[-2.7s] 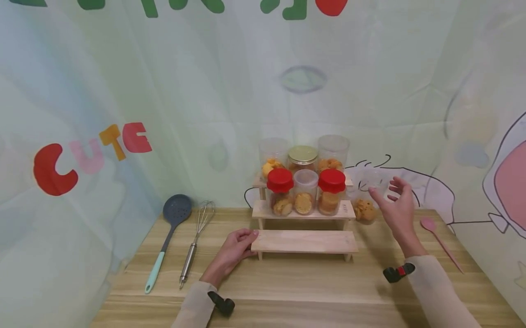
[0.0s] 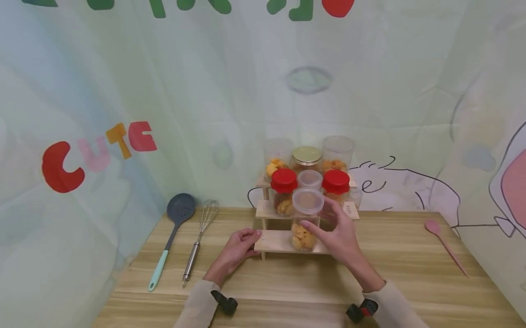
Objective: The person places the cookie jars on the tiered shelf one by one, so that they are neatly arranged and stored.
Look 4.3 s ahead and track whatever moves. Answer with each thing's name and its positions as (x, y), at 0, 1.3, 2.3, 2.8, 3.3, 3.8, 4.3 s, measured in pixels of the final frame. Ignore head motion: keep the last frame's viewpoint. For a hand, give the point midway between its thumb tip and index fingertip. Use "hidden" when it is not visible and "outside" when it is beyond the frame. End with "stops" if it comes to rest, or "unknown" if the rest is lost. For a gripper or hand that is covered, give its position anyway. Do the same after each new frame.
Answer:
small clear cookie jar: (355, 198) (355, 198) (354, 198) (356, 199) (371, 209) (368, 224) (342, 228)
right hand: (299, 209) (303, 228) (342, 189) (345, 189) (359, 197) (354, 209) (333, 214)

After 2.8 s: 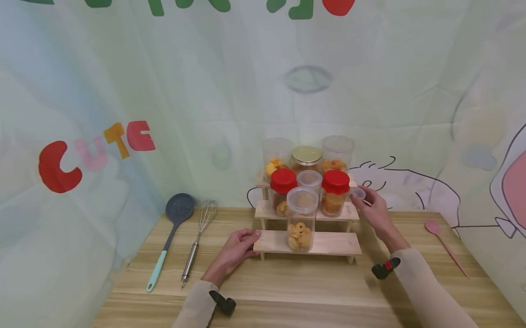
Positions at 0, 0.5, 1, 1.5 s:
small clear cookie jar: (356, 200) (371, 210) (368, 224) (341, 229)
right hand: (345, 190) (359, 197) (354, 209) (333, 214)

